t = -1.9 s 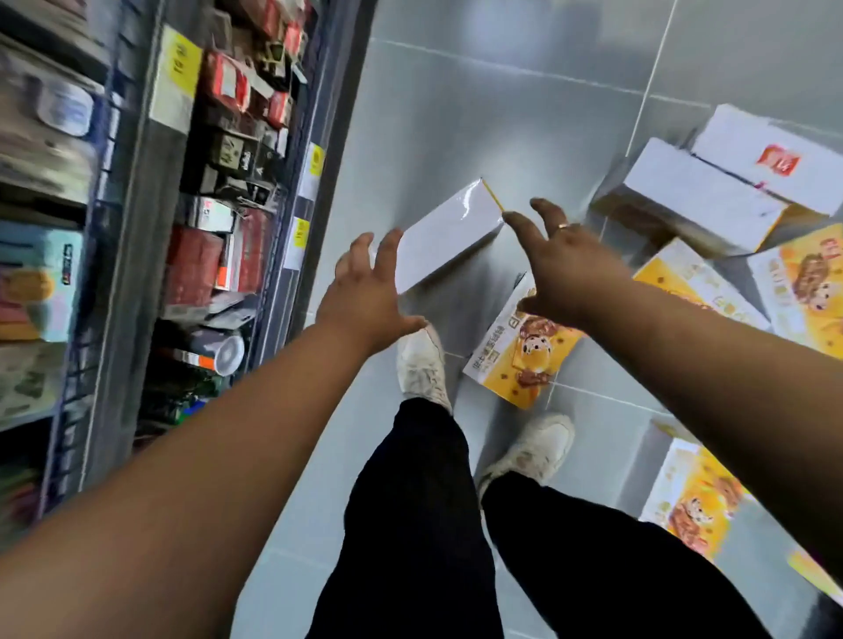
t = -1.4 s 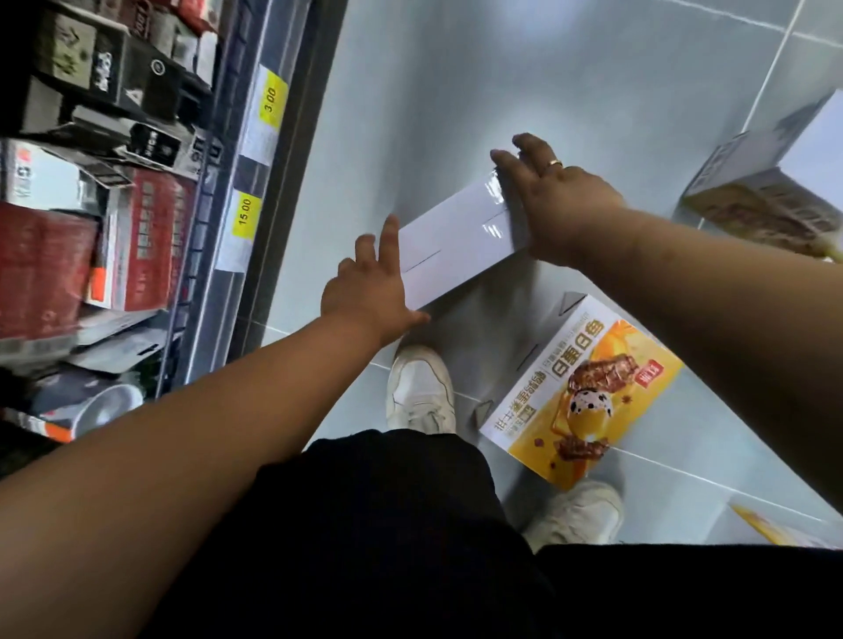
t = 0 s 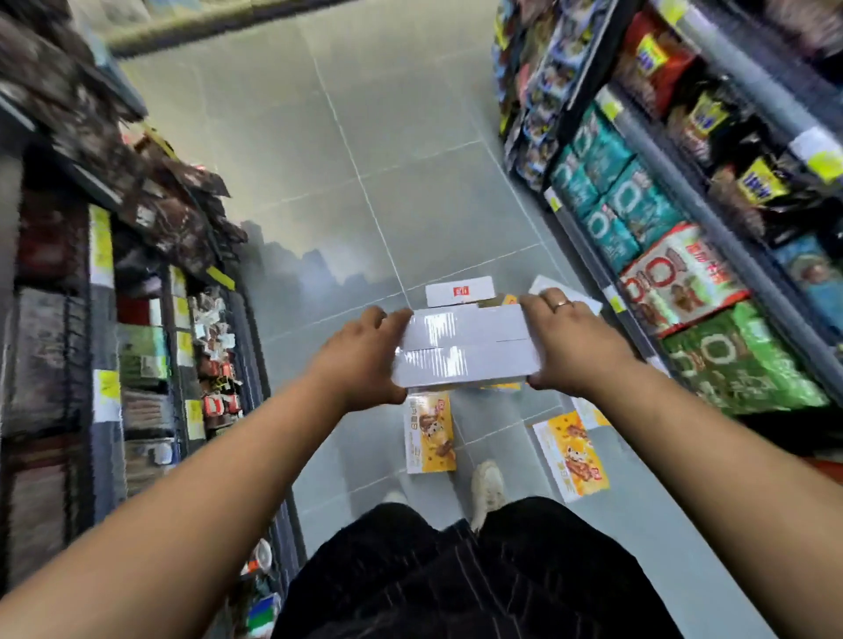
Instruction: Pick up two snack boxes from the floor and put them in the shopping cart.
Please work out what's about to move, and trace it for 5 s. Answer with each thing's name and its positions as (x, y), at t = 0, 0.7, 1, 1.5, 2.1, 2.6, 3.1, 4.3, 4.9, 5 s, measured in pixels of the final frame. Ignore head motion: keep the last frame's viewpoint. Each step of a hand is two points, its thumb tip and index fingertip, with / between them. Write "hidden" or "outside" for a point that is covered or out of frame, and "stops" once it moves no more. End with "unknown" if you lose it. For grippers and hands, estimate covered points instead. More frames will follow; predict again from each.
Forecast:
white and yellow snack box: (466, 348) (780, 617) outside outside hidden hidden hidden hidden hidden hidden
left hand: (409, 393)/(411, 312) (685, 608)/(821, 532) outside unknown
right hand: (530, 381)/(524, 304) outside outside unknown

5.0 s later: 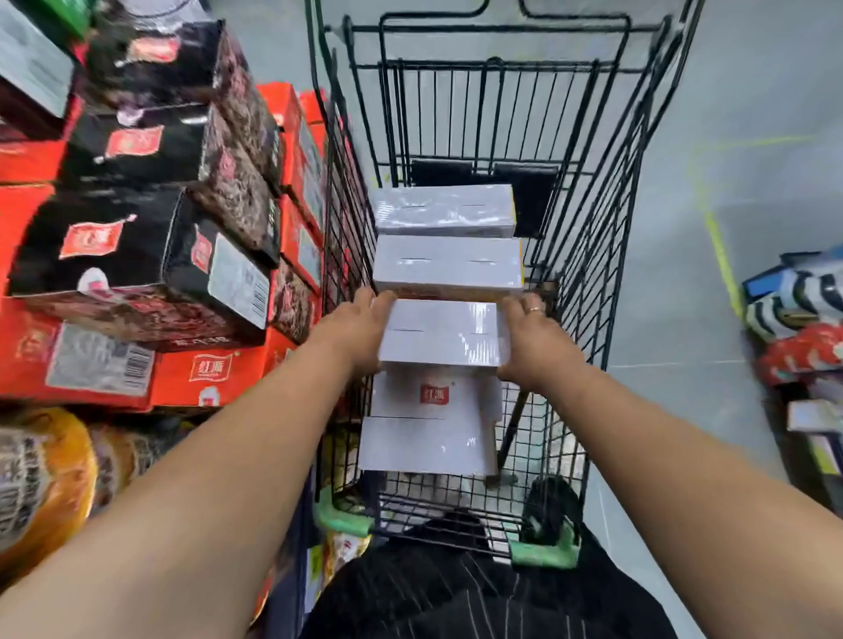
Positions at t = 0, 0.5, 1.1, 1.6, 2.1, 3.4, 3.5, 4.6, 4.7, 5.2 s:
white and yellow snack box: (443, 335) (444, 319) (404, 310) (404, 310) hidden hidden hidden hidden hidden hidden
left hand: (380, 362)/(386, 295) (401, 339)/(393, 297) (546, 364)/(549, 298) outside unknown
right hand: (498, 367)/(504, 306) (501, 348)/(492, 305) (645, 394)/(675, 334) outside unknown

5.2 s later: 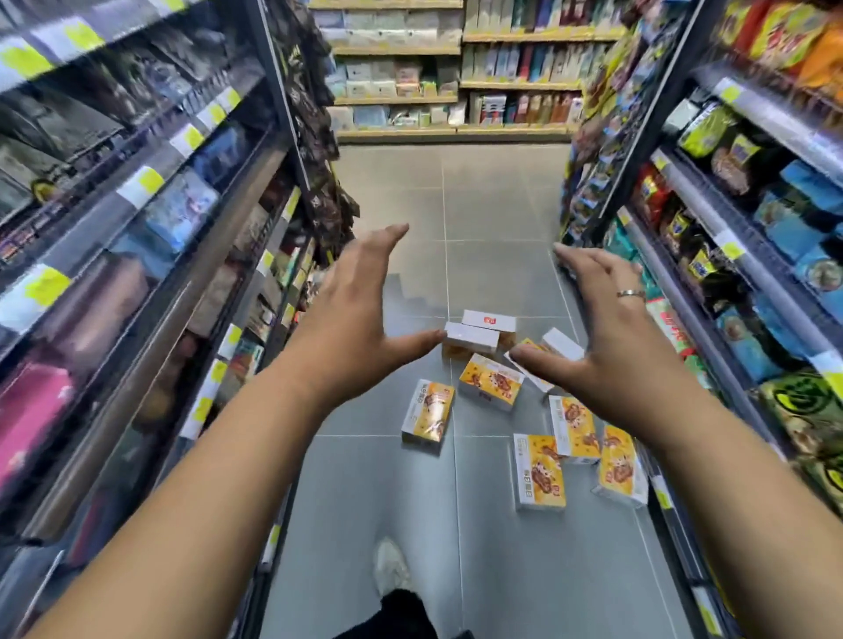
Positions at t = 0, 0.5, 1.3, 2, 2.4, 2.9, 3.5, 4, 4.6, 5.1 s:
white and yellow snack box: (470, 341) (470, 341) (470, 341) (470, 341) (473, 340) (466, 320) (492, 214) (529, 160) (585, 151) (633, 262)
left hand: (445, 330)/(406, 218) (472, 237)/(466, 183) (488, 240)/(481, 219) (457, 320)/(459, 302) (461, 338)/(460, 318) (452, 317)/(454, 299) (471, 210)/(478, 188) (497, 152)/(514, 126) (554, 121)/(586, 95) (614, 206)/(686, 175)
right hand: (515, 354)/(554, 247) (503, 260)/(533, 214) (499, 257)/(517, 237) (476, 330)/(495, 314) (478, 343)/(493, 324) (471, 320)/(490, 308) (494, 217)/(523, 202) (521, 168)/(564, 149) (572, 151)/(654, 125) (593, 260)/(698, 280)

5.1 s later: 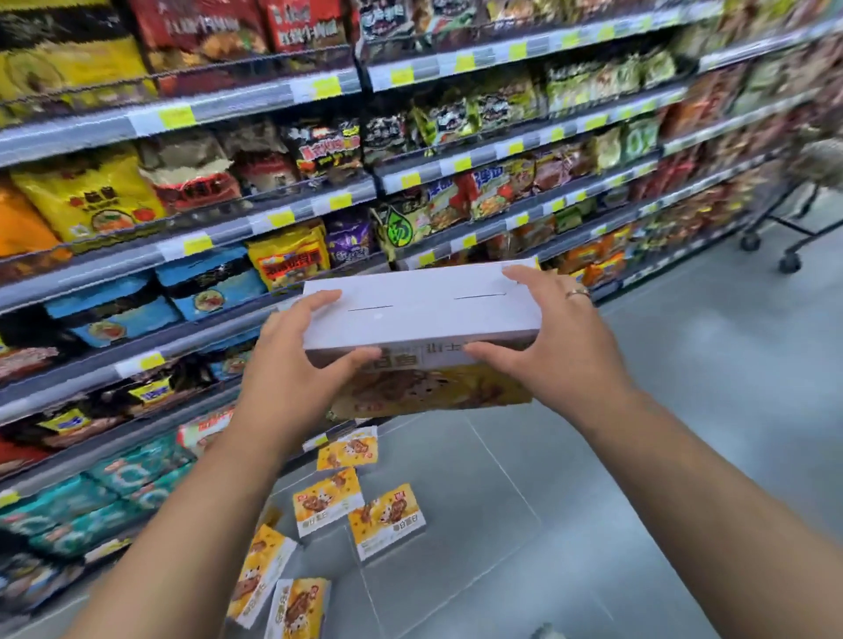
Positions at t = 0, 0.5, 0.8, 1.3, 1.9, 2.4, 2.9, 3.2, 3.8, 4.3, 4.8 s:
white and yellow snack box: (424, 329) (694, 224) (773, 189) (814, 125) outside outside outside outside outside outside outside
left hand: (386, 336)/(354, 280) (656, 228)/(636, 185) (740, 182)/(724, 152) (787, 121)/(782, 101) outside outside outside outside outside outside outside
right hand: (478, 337)/(514, 259) (735, 231)/(765, 188) (819, 186)/outside outside outside outside outside outside outside outside outside

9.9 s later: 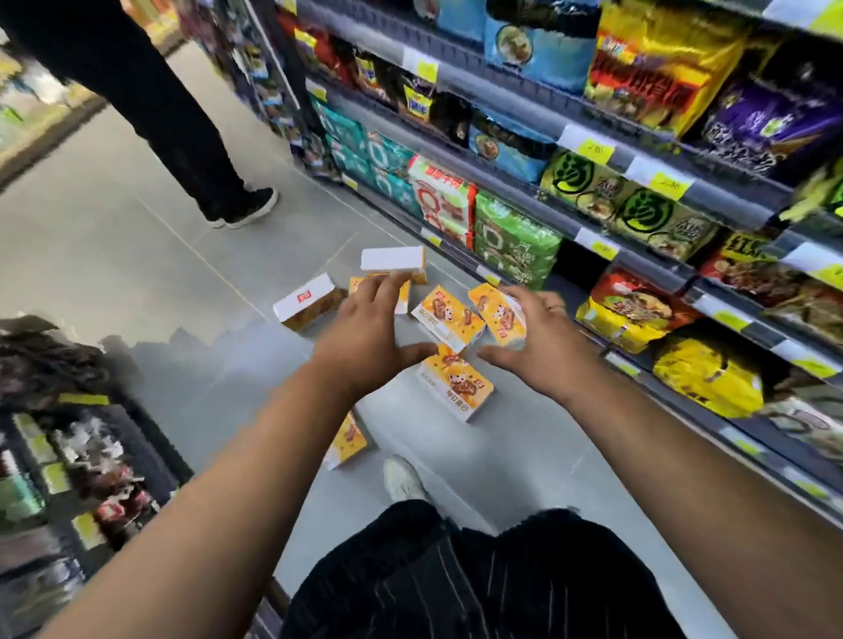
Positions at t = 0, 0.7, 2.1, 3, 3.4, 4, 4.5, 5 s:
white and yellow snack box: (454, 383) (454, 383) (461, 367) (491, 211) (651, 97) hidden hidden hidden
left hand: (435, 346)/(406, 272) (456, 304)/(462, 267) (451, 362)/(460, 327) (474, 199)/(481, 126) (621, 76)/outside unknown
right hand: (478, 349)/(504, 284) (469, 319)/(508, 299) (465, 372)/(501, 364) (504, 232)/(586, 201) (673, 138)/outside unknown

